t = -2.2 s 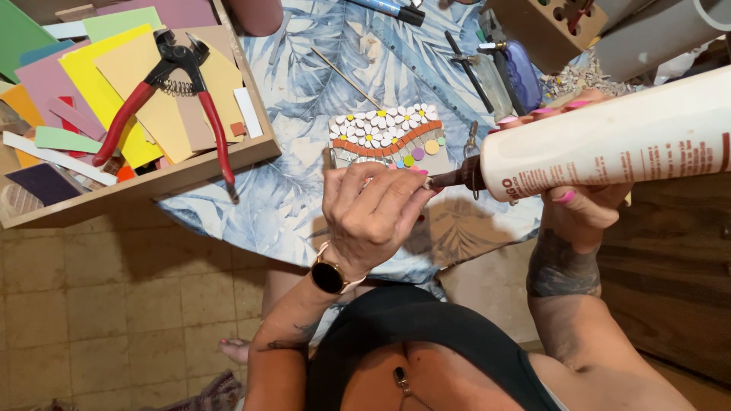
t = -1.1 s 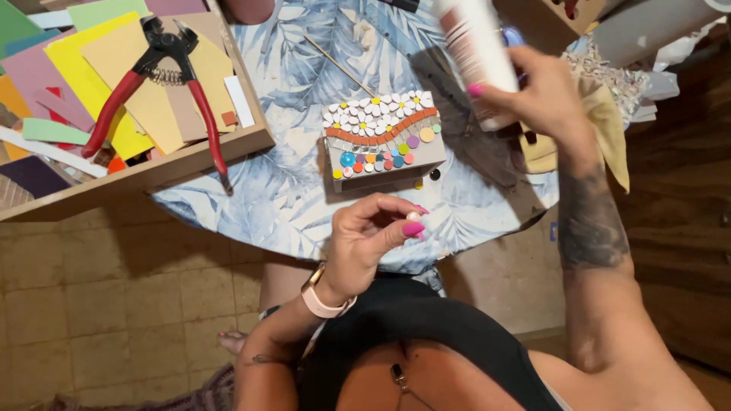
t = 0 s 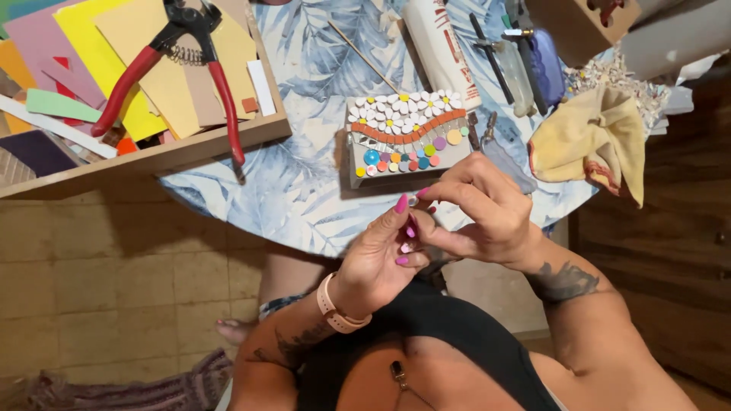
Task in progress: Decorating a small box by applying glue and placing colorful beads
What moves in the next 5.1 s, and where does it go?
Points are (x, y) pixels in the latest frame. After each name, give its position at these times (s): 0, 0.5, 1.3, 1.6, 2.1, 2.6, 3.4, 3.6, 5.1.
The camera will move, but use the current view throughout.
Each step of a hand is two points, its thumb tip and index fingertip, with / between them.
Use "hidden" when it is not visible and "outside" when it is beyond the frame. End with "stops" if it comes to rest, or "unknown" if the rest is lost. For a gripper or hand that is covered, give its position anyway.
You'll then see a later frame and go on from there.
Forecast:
pale lavender bead: (412, 202) (381, 188) (351, 141) (352, 144) (353, 142) (354, 141) (360, 147) stops
left hand: (408, 202)/(429, 204) (384, 201)/(405, 195) (357, 216)/(345, 143) (354, 212)/(347, 142) (353, 211)/(350, 142) (351, 205)/(349, 139) (353, 201)/(350, 137) (351, 201)/(350, 138) (342, 197)/(327, 178)
right hand: (412, 203)/(424, 196) (383, 188)/(392, 184) (366, 153)/(374, 133) (366, 155)/(370, 136) (398, 141)/(391, 140) (380, 147)/(364, 144) (387, 146)/(374, 142) (402, 151)/(389, 144) (496, 149)/(481, 142)

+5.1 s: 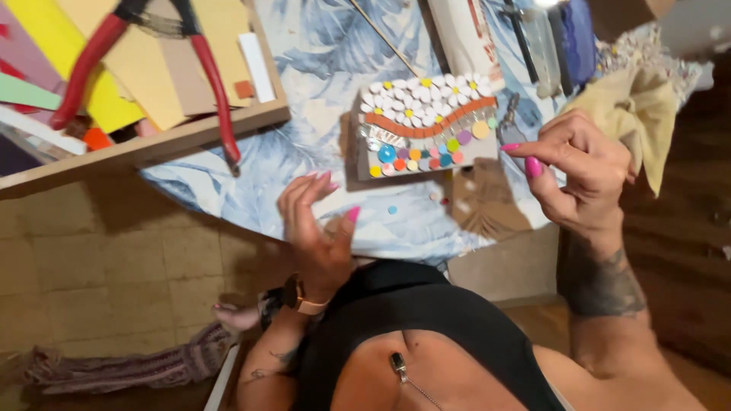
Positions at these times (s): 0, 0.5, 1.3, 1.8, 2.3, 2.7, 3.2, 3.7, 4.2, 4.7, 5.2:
white glue bottle: (466, 40) (466, 40) (466, 40) (466, 31) (693, 58) (702, 191) (690, 196) (693, 218) (671, 216) (529, 62) (503, 21)
red bead: (444, 201) (444, 201) (452, 246) (477, 251) (492, 230) (491, 232) (491, 233) (494, 235) (496, 241) (490, 257) (440, 211)
left hand: (350, 209)/(332, 183) (372, 219)/(356, 204) (464, 257)/(462, 246) (493, 265)/(489, 255) (510, 249)/(506, 236) (507, 248)/(506, 237) (504, 245)/(501, 237) (506, 249)/(501, 241) (504, 253)/(498, 249) (502, 275)/(508, 263) (435, 225)/(462, 205)
right hand: (526, 154)/(509, 145) (452, 209)/(459, 197) (473, 254)/(480, 255) (449, 41)/(486, 47) outside (693, 241)/outside (681, 248)/(728, 192) (695, 268)/outside (637, 275)/(685, 268) (525, 64)/(538, 56) (510, 211)/(536, 195)

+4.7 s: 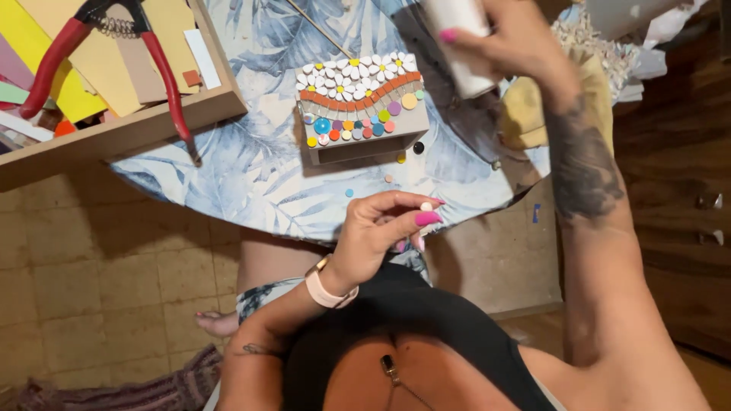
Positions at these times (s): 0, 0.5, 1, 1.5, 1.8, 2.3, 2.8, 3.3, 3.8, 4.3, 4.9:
white glue bottle: (460, 40) (440, 11) stops
red bead: (426, 207) (375, 167) (354, 160) (331, 125) (295, 116) (291, 121) (289, 119) (289, 119) (295, 121) (299, 122) (307, 127)
left hand: (431, 216)/(438, 207) (369, 177)/(395, 160) (352, 165)/(363, 189) (306, 221)/(335, 186) (295, 193)/(265, 115) (290, 191)/(277, 116) (289, 188)/(281, 115) (294, 180)/(282, 110) (300, 180)/(280, 109) stops
right hand: (447, 35)/(462, 31) (418, 143)/(437, 124) (352, 154)/(361, 149) (340, 133)/(345, 117) (307, 122)/(308, 104) (309, 124)/(306, 109) (335, 101)/(331, 86) (334, 125)/(324, 120) (314, 122)/(309, 120) (312, 121)/(307, 119) (325, 123)/(318, 122)

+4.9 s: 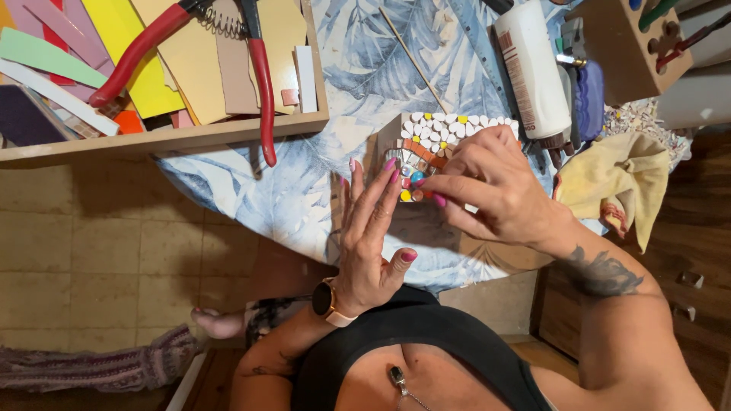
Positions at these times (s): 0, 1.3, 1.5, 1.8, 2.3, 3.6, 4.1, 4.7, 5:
white glue bottle: (533, 73) (533, 73) (533, 73) (533, 73) (538, 73) (696, 248) (703, 259) (591, 104) (539, 94)
yellow bead: (405, 195) hidden hidden hidden (489, 266) (483, 257) (486, 259) (486, 280) (453, 251)
left hand: (421, 262)/(401, 173) (390, 264)/(381, 239) (449, 296)/(442, 262) (470, 284)/(474, 271) (510, 286)/(510, 268) (499, 270)/(500, 261) (503, 274)/(505, 262) (511, 307)/(515, 291) (459, 267)/(488, 258)
right hand: (439, 194)/(428, 189) (427, 238)/(430, 240) (444, 275)/(453, 273) (482, 278)/(486, 282) (525, 105)/(562, 104) (623, 280)/(667, 219) (633, 290)/(665, 223) (565, 139)/(603, 106) (550, 141)/(602, 111)

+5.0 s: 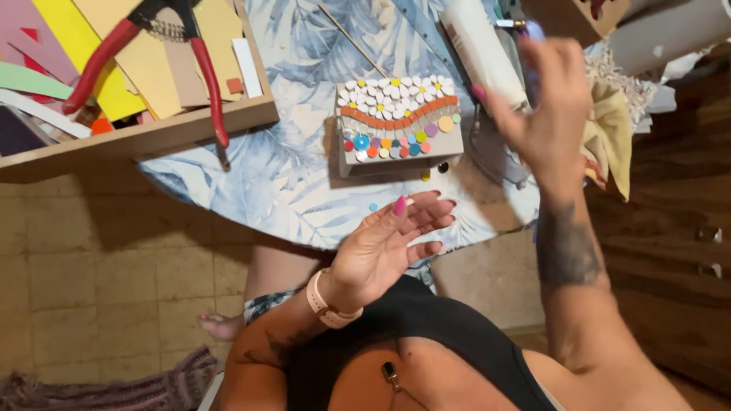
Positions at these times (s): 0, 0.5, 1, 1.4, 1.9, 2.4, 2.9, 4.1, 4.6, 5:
yellow bead: (409, 202) (389, 189) (375, 174) (352, 155) stops
left hand: (402, 206)/(435, 198) (381, 192)/(402, 218) (353, 207)/(396, 210) (350, 215)/(324, 147) (359, 221)/(337, 146) (357, 219)/(338, 145) (354, 219)/(338, 145) (355, 221)/(338, 147) (317, 237)/(310, 173) (341, 204)/(341, 193)
right hand: (476, 81)/(517, 44) (384, 193)/(396, 180) (370, 176)/(380, 166) (347, 153)/(353, 144) (348, 157)/(354, 144) (358, 156)/(357, 151) (356, 155)/(354, 151) (358, 159)/(364, 137) (358, 154)/(361, 146) (361, 164)/(368, 140)

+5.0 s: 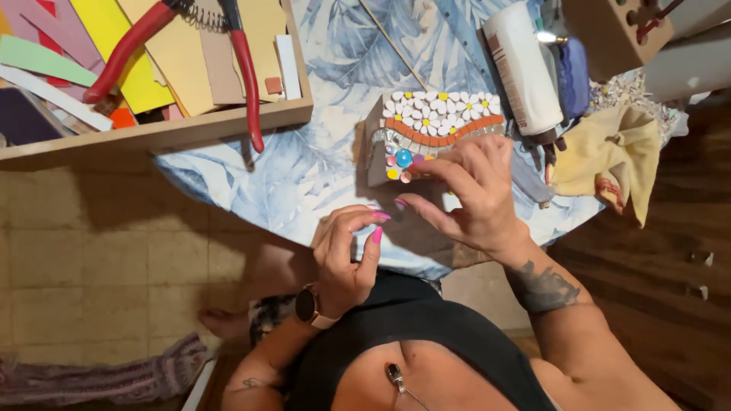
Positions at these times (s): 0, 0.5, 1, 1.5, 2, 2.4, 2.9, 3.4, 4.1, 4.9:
white glue bottle: (523, 71) (523, 71) (523, 71) (523, 71) (700, 126) (687, 211) (658, 199) (658, 207) (663, 221) (544, 95)
shiny pinkish-white bead: (405, 176) (430, 217) (453, 256) (468, 257) (473, 239) (477, 229) (479, 229) (476, 229) (477, 229) (450, 223)
left hand: (378, 228)/(379, 217) (405, 239)/(408, 230) (454, 255)/(458, 247) (474, 261)/(472, 250) (478, 248)/(478, 231) (477, 236)/(480, 222) (479, 235)/(479, 224) (478, 237)/(477, 224) (483, 236)/(479, 225) (454, 234)/(478, 232)
right hand: (405, 190)/(416, 166) (428, 208)/(421, 210) (458, 262)/(476, 239) (522, 111)/(570, 85) (652, 170)/(679, 114) (621, 250)/(640, 179) (586, 240)/(645, 177) (581, 240)/(655, 187) (585, 253)/(623, 187) (551, 137)/(573, 122)

